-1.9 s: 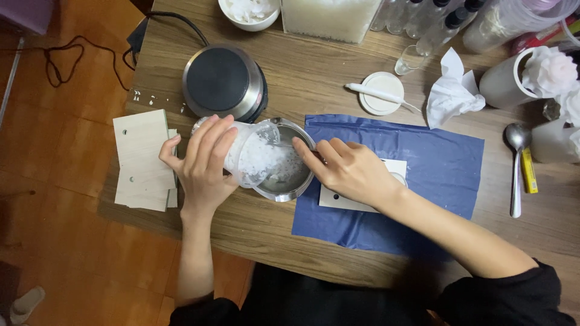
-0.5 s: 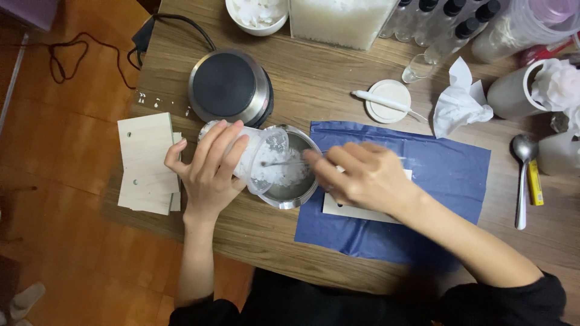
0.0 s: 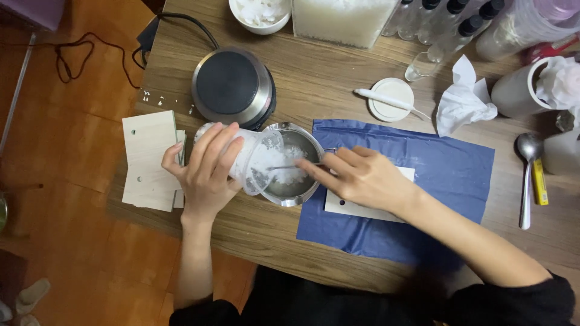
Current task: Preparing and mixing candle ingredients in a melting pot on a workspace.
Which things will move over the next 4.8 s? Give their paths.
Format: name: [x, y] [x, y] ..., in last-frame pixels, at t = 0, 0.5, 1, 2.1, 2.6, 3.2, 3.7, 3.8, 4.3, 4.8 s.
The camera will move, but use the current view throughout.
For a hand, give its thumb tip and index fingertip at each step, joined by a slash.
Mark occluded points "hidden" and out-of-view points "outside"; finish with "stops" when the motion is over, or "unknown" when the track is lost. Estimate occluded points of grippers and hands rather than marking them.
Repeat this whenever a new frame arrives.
clear plastic cup of wax flakes: [243, 156] [253, 156] [250, 157] [254, 158] [256, 160] [259, 162] [260, 165] [260, 166] [267, 167] [267, 161]
thin metal spatula: [304, 165] [290, 170] [305, 173] [304, 144] [298, 156] [298, 158] [304, 154] [308, 157] [291, 174] [287, 166]
left hand: [232, 151]/[246, 138] [233, 150]/[257, 138] [230, 150]/[255, 138] [233, 149]/[255, 139] [252, 154]/[243, 139] [257, 153]/[246, 135] [267, 158]/[247, 140] [265, 156]/[248, 140] [259, 152]/[255, 140] [256, 146]/[255, 135]
right hand: [320, 169]/[305, 165] [298, 176]/[289, 169] [320, 176]/[304, 169] [319, 158]/[306, 148] [319, 164]/[304, 155] [314, 171]/[302, 157] [318, 168]/[308, 154] [324, 169]/[312, 157] [302, 173]/[302, 171] [306, 161]/[307, 165]

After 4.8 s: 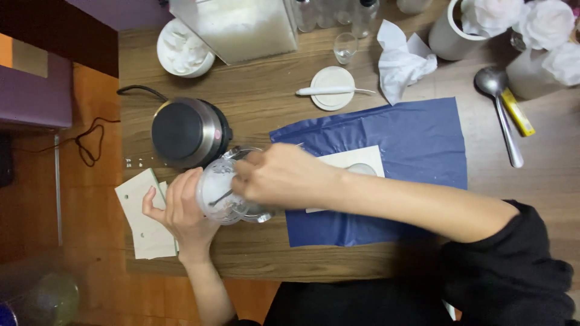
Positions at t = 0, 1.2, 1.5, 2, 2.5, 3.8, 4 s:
thin metal spatula: [233, 190] [240, 165] [245, 171] [233, 165] [240, 178] [238, 205] [255, 192]
left hand: [210, 180]/[200, 172] [208, 187]/[195, 176] [204, 185]/[190, 173] [206, 183]/[198, 172] [196, 180]/[188, 171] [207, 186]/[202, 175] [202, 186]/[195, 175]
right hand: [250, 180]/[252, 183] [256, 165]/[256, 160] [266, 173]/[263, 167] [254, 160]/[248, 157] [256, 172]/[255, 170] [250, 199]/[255, 199] [269, 194]/[273, 194]

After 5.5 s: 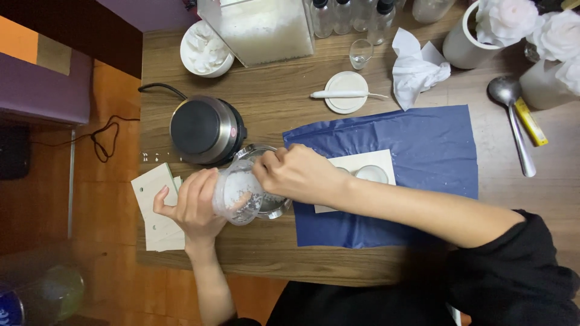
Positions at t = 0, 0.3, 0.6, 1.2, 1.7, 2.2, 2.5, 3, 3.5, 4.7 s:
clear plastic cup of wax flakes: [237, 192] [236, 188] [239, 187] [234, 191] [231, 192] [234, 187] [232, 185] [233, 184] [236, 185] [213, 182]
thin metal spatula: [256, 169] [270, 173] [267, 176] [272, 177] [251, 177] [260, 159] [263, 169] [273, 150] [268, 152] [287, 168]
left hand: [229, 182]/[218, 172] [232, 179]/[216, 169] [234, 177]/[219, 169] [225, 181]/[215, 171] [219, 183]/[210, 172] [229, 177]/[213, 169] [217, 175]/[211, 166] [216, 177]/[210, 165] [218, 178]/[215, 167] [216, 176]/[192, 168]
right hand: [274, 166]/[269, 164] [289, 171]/[286, 169] [280, 177]/[282, 174] [286, 171]/[293, 175] [266, 176]/[269, 176] [279, 156]/[276, 157] [277, 165]/[277, 165] [289, 158]/[290, 156] [280, 159]/[283, 156] [301, 168]/[307, 166]

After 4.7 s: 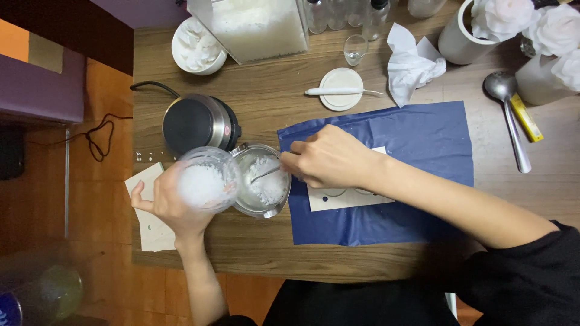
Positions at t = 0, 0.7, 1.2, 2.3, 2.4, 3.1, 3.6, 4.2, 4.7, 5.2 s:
clear plastic cup of wax flakes: [206, 181] [168, 154] [249, 88] stops
thin metal spatula: [281, 167] [290, 161] [295, 163] [275, 159] [283, 148] [270, 188] [257, 184] [249, 185] [258, 171] [261, 148]
left hand: [209, 175]/[185, 167] [149, 177]/[151, 134] [270, 107]/[211, 67] [244, 170]/[247, 165] [250, 175]/[253, 170] [226, 197]/[232, 196] [233, 195]/[238, 193] [229, 200]/[236, 197] [238, 196]/[242, 192] [235, 206]/[218, 180]
right hand: [295, 166]/[301, 164] [311, 161]/[306, 156] [306, 161]/[312, 162] [291, 156]/[295, 160] [292, 151]/[279, 155] [247, 192]/[266, 201] [220, 184]/[250, 189] [223, 185]/[256, 196] [236, 168]/[265, 181] [236, 152]/[262, 176]

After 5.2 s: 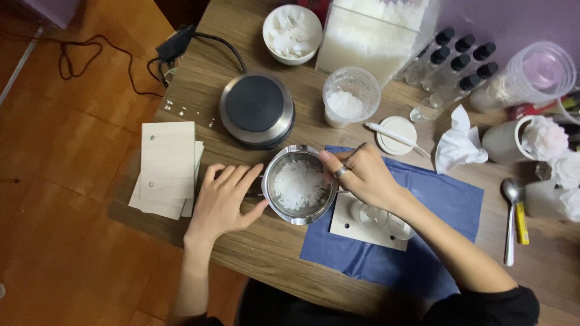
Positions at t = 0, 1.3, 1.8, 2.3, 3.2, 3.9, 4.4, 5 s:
thin metal spatula: [344, 160] [300, 59] [276, 75] [286, 49] [261, 70] [262, 69] [254, 78] [271, 72]
steel melting pot with black handle: [300, 185] [244, 90] [240, 100] stops
left hand: [268, 200]/[262, 167] [213, 114]/[190, 98] [192, 128]/[157, 71] [197, 127]/[176, 75] [196, 122]/[194, 93] stops
right hand: [320, 154]/[328, 186] [278, 44]/[281, 72] [257, 72]/[256, 75] [275, 41]/[271, 48] [253, 70]/[248, 75] [254, 69]/[254, 77] [235, 80]/[243, 81] [257, 64]/[262, 75]

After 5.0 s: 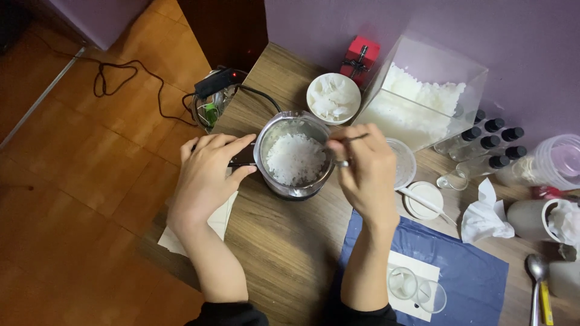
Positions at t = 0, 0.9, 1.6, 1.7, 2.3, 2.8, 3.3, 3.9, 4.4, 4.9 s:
thin metal spatula: [340, 143] [337, 144] [340, 140] [338, 136] [329, 145] [311, 149] [352, 142] [374, 180] [365, 173] [350, 158]
left hand: [252, 168]/[253, 140] [251, 168]/[254, 140] [251, 168]/[254, 140] [251, 168]/[254, 140] [252, 168]/[254, 140] [252, 169]/[255, 139] [270, 204]/[258, 182] [304, 204]/[255, 171] [310, 203]/[248, 175] [307, 201]/[245, 171]
right hand: [329, 136]/[329, 143] [332, 135]/[339, 153] [326, 135]/[329, 147] [324, 137]/[327, 148] [316, 139]/[320, 150] [297, 146]/[301, 151] [347, 136]/[345, 152] [364, 171]/[358, 179] [355, 167]/[349, 175] [340, 149]/[336, 157]

